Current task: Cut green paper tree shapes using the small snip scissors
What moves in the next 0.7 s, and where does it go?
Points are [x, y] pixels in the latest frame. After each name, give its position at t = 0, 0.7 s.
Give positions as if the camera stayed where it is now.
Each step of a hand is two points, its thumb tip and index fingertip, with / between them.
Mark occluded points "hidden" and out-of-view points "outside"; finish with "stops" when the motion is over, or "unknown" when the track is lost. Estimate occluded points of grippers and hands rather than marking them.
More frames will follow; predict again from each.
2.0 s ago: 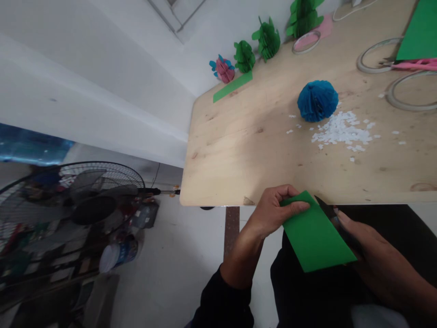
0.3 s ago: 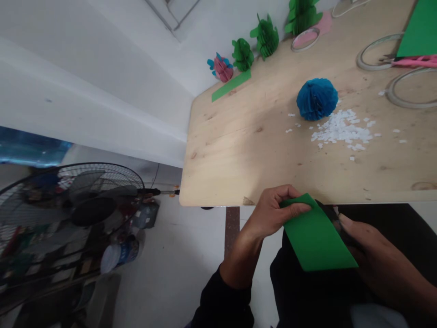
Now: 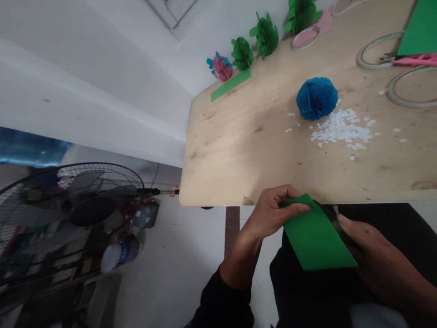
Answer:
right hand: [330, 219]/[326, 237] [336, 212]/[334, 235]

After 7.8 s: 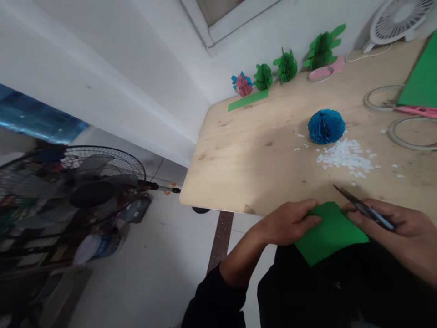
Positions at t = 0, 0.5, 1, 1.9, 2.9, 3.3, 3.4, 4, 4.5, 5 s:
folded green paper: [329, 233] [329, 205] [321, 203] [307, 202] [305, 196] [292, 184] stops
small blue-handled snip scissors: [363, 208] [378, 194] [373, 196] [339, 214] [344, 199] [347, 220] [341, 223] [339, 225] stops
left hand: [323, 220]/[322, 227] [311, 211]/[310, 200] [310, 204]/[302, 191] [306, 196]/[300, 187] [305, 189]/[300, 185] [291, 177]/[288, 176] [292, 177]/[289, 175] [296, 178]/[294, 177] [295, 179]/[293, 175] [290, 178]/[290, 173]
right hand: [345, 219]/[345, 219] [348, 199]/[356, 208] [344, 200]/[353, 214] [336, 217]/[324, 205] [330, 202]/[328, 210] [354, 210]/[332, 231] [342, 216]/[327, 236] stops

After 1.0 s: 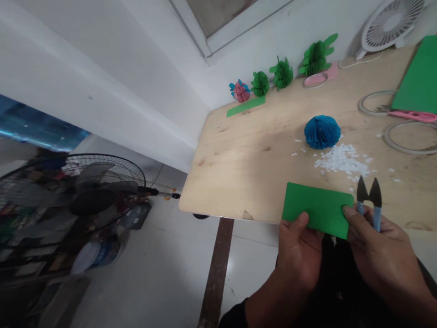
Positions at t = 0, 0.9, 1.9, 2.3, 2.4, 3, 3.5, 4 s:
folded green paper: [318, 210] [304, 208] [303, 202] [289, 190] stops
small blue-handled snip scissors: [369, 202] [337, 220] [341, 205] [345, 226] [339, 229] [337, 232] stops
left hand: [307, 211]/[300, 197] [303, 202]/[297, 193] [302, 196]/[297, 191] [288, 183]/[286, 181] [289, 183]/[286, 181] [293, 184]/[291, 182] [292, 185]/[291, 181] [287, 184]/[288, 179]
right hand: [340, 206]/[351, 220] [334, 223]/[322, 211] [327, 208]/[326, 216] [351, 216]/[330, 238] [340, 222]/[325, 243] stops

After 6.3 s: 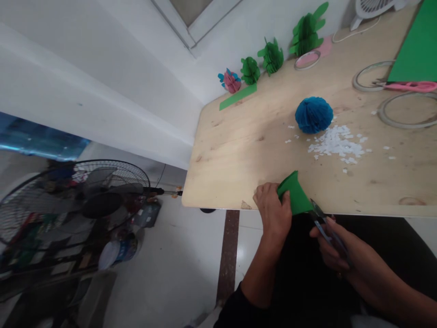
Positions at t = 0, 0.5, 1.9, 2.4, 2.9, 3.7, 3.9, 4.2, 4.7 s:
small blue-handled snip scissors: [324, 225] [322, 225] [319, 217] [319, 215] [318, 211] [321, 213] [321, 214] [322, 213] [330, 218]
left hand: [287, 191]/[287, 190] [290, 193]/[295, 182] unknown
right hand: [324, 216]/[316, 237] [323, 216]/[314, 238] [321, 211]/[314, 236] [318, 207]/[315, 231] [314, 203]/[310, 225] unknown

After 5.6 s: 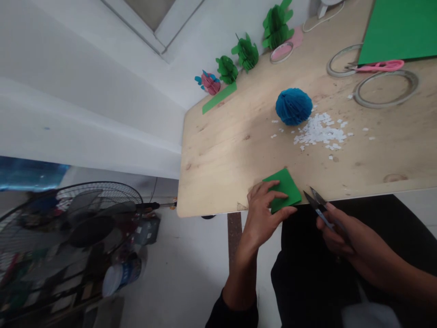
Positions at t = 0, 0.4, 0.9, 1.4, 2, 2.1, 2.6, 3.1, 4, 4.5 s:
folded green paper: [283, 190] [287, 191] [287, 192] [285, 191] [286, 192] [286, 192] [287, 195] [289, 198] [295, 203] [297, 206]
left hand: [295, 209]/[288, 200] [294, 210]/[288, 200] [299, 215]/[290, 200] [296, 215]/[287, 202] [277, 202]/[284, 199] [277, 202]/[285, 199] [280, 206]/[287, 202] [283, 215]/[292, 201] [285, 212]/[295, 199] [287, 212]/[291, 194]
right hand: [322, 202]/[316, 229] [323, 202]/[317, 229] [325, 203]/[318, 230] [325, 204]/[319, 232] [321, 203]/[317, 231] [319, 203]/[315, 231] [320, 206]/[318, 236] [315, 201]/[313, 229] [307, 210]/[316, 226] [308, 214]/[326, 239]

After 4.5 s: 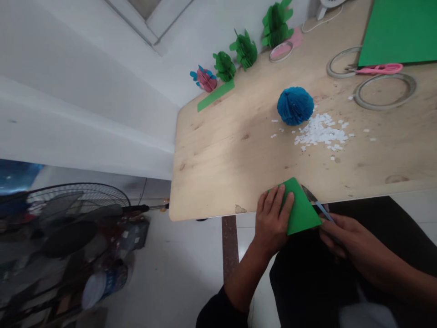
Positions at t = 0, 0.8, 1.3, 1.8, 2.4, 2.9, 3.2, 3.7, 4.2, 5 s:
left hand: [287, 213]/[292, 195] [302, 216]/[304, 190] [300, 216]/[302, 190] [297, 214]/[304, 189] [292, 216]/[302, 192] [293, 212]/[292, 192] [293, 212]/[293, 193] [292, 212]/[293, 194] [293, 216]/[294, 196] [288, 220]/[290, 193]

